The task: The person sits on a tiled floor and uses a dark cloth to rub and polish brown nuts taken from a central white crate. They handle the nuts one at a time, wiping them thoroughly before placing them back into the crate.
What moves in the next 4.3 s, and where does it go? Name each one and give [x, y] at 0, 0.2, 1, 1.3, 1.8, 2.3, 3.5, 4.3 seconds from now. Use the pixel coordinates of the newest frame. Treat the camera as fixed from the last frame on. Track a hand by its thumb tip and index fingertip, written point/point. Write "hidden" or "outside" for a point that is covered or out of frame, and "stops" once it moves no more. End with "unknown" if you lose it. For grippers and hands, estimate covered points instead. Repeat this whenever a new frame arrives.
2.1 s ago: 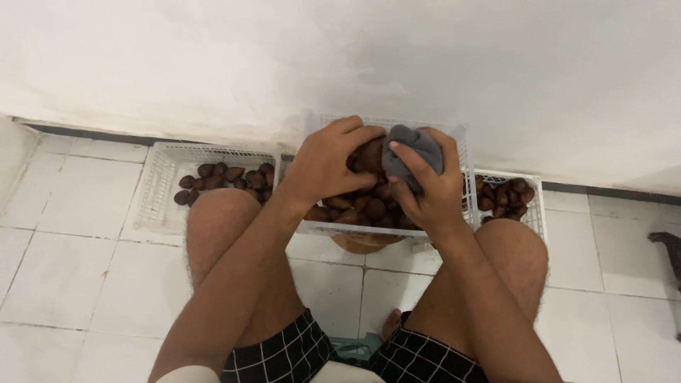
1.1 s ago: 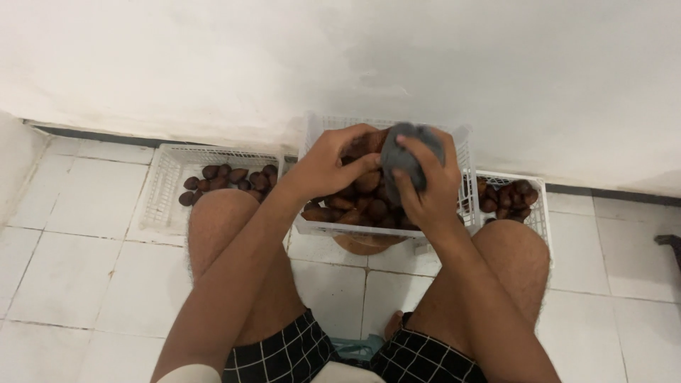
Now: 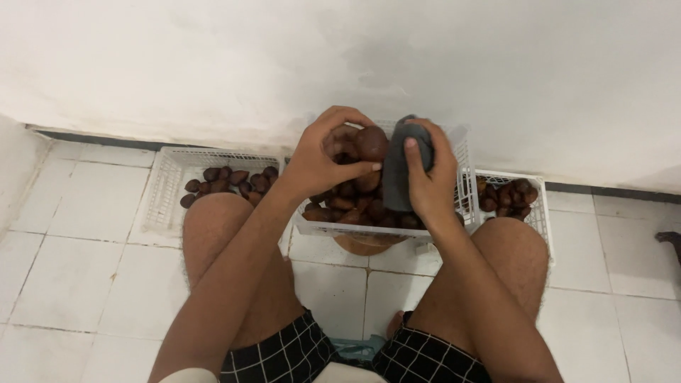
gray cloth: [404, 160] [397, 157] [392, 195] [409, 204] [415, 211] [414, 209] [415, 179] [402, 175]
brown salak fruit: [370, 144] [362, 153] [271, 171] [232, 221] [233, 189] hidden hidden hidden
left hand: [381, 167]/[376, 122] [379, 177]/[374, 133] [283, 184]/[276, 165] [251, 234]/[240, 224] [235, 195]/[226, 199] [321, 165]/[314, 148] [382, 186]/[382, 160] [385, 179]/[379, 149]
right hand: [409, 139]/[407, 120] [378, 170]/[384, 138] [377, 192]/[380, 174] [394, 201]/[397, 183] [402, 208]/[406, 189] [410, 218]/[411, 186] [394, 192]/[406, 152] [402, 165]/[409, 133]

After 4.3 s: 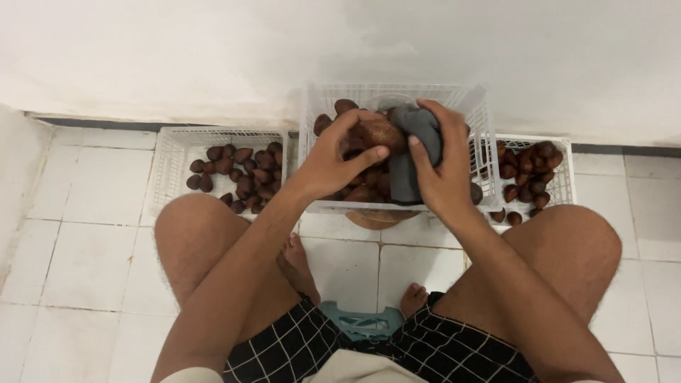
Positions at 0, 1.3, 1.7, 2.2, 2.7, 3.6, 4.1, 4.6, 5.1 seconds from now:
gray cloth: [413, 147] [423, 144] [419, 159] [417, 151] [413, 150] [419, 146] [437, 150] [432, 128] [429, 140]
brown salak fruit: [379, 135] [381, 143] [381, 143] [388, 141] [378, 142] [375, 146] [398, 134] [402, 149] [397, 147]
left hand: [394, 152]/[386, 118] [378, 153]/[390, 123] [372, 155]/[385, 125] [391, 139]/[400, 122] [396, 151]/[398, 122] [370, 125]/[387, 144] [392, 143]/[397, 119] [404, 164]/[403, 129] [407, 165]/[407, 125]
right hand: [413, 135]/[420, 98] [429, 138]/[419, 104] [425, 150]/[402, 119] [432, 134]/[424, 101] [405, 161]/[390, 146] [403, 160]/[399, 117] [415, 124]/[420, 111] [421, 129]/[418, 107] [414, 154]/[409, 123]

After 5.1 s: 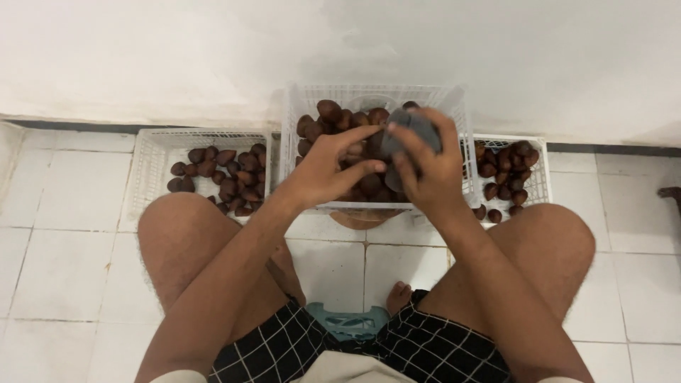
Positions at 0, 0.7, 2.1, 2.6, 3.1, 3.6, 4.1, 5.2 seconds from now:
gray cloth: [410, 138] [409, 147] [387, 153] [413, 131] [392, 146] [443, 126] [409, 136] [451, 109]
brown salak fruit: [379, 146] [373, 135] [367, 112] [373, 132] [366, 134] [371, 134] [378, 148] [388, 161]
left hand: [389, 163]/[388, 125] [385, 153]/[380, 118] [353, 109]/[372, 92] [356, 128]/[390, 111] [364, 132]/[397, 121] [349, 125]/[387, 118] [396, 172]/[388, 120] [389, 186]/[396, 141]
right hand: [395, 152]/[390, 122] [420, 135]/[417, 104] [370, 167]/[369, 142] [406, 132]/[409, 109] [376, 152]/[372, 132] [456, 101]/[465, 75] [387, 151]/[394, 120] [441, 99]/[439, 95]

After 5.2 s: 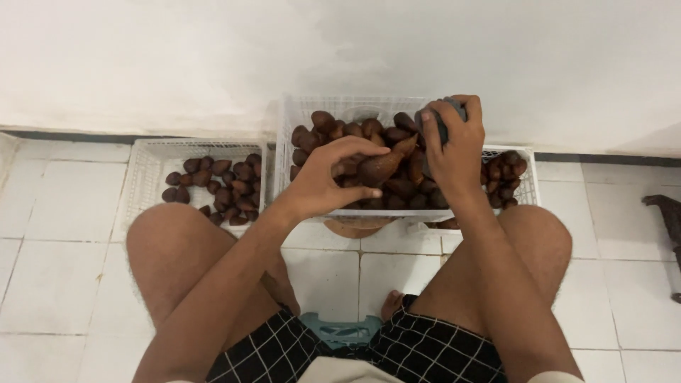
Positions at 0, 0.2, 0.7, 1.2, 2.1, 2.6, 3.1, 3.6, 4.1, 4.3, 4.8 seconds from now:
gray cloth: [439, 119] [424, 141] [437, 122] [398, 171] [430, 127] [397, 167] [401, 146] [388, 171] [360, 168] [315, 166] [213, 167]
brown salak fruit: [380, 168] [370, 158] [381, 169] [371, 151] [376, 163] [369, 155] [371, 170] [357, 154] [325, 157] [291, 151] [174, 159]
left hand: [381, 192]/[388, 149] [379, 180]/[382, 136] [377, 190]/[388, 150] [383, 186]/[371, 119] [380, 184]/[384, 137] [382, 188]/[378, 125] [376, 199]/[380, 140] [371, 189]/[360, 132] [334, 176]/[329, 130] [301, 169]/[291, 126] [166, 158]/[177, 144]
right hand: [430, 109]/[428, 106] [411, 138]/[405, 125] [419, 117]/[423, 116] [386, 149]/[382, 119] [422, 123]/[424, 115] [385, 158]/[389, 128] [391, 145]/[388, 128] [372, 192]/[371, 161] [350, 137]/[345, 129] [313, 156]/[312, 135] [213, 137]/[208, 131]

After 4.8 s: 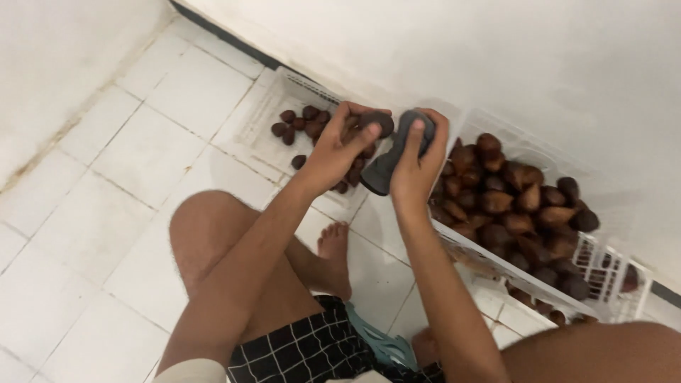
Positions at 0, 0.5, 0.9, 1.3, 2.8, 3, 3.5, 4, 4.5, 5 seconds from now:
gray cloth: [400, 149] [366, 146] [350, 181] [351, 210] [574, 230] [627, 252] [604, 236] [597, 235] [582, 225] [593, 226]
brown salak fruit: [377, 124] [341, 117] [344, 148] hidden hidden hidden hidden hidden hidden hidden
left hand: [383, 125]/[378, 109] [330, 98]/[335, 102] [336, 131]/[325, 144] [308, 131]/[296, 142] [457, 148]/[451, 132] [480, 171]/[477, 160] [611, 228]/[621, 192] [594, 223]/[623, 187] [577, 205]/[587, 196] [617, 210]/[614, 193]
right hand: [423, 123]/[416, 113] [351, 128]/[368, 106] [338, 159]/[358, 130] [343, 181]/[364, 187] [572, 254]/[570, 206] [618, 241]/[648, 209] [579, 230]/[641, 187] [605, 233]/[620, 218] [598, 230]/[638, 228] [594, 236]/[624, 207]

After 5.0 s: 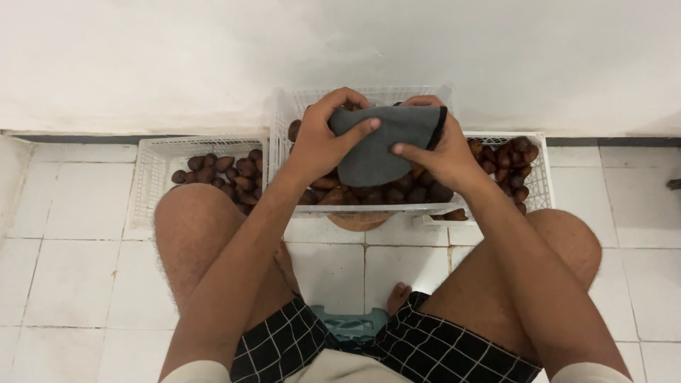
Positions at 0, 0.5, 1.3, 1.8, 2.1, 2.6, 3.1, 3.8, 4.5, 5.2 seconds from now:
gray cloth: [383, 141] [393, 128] [383, 132] [373, 106] [382, 115] [399, 115] [446, 79] [399, 124] [399, 127] [399, 119]
brown salak fruit: hidden hidden hidden hidden hidden hidden [354, 155] [366, 138] [353, 127] [353, 136]
left hand: [381, 120]/[373, 108] [373, 121]/[366, 98] [331, 124]/[349, 126] [360, 123]/[348, 92] [377, 134]/[379, 101] [383, 127]/[376, 101] [357, 172]/[347, 146] [388, 157]/[376, 119] [367, 143]/[361, 108] [357, 153]/[360, 119]
right hand: [392, 148]/[402, 111] [417, 112]/[409, 96] [463, 102]/[410, 124] [396, 119]/[411, 94] [382, 131]/[401, 92] [390, 133]/[407, 88] [444, 80]/[465, 57] [386, 134]/[382, 113] [385, 131]/[381, 108] [388, 112]/[383, 98]

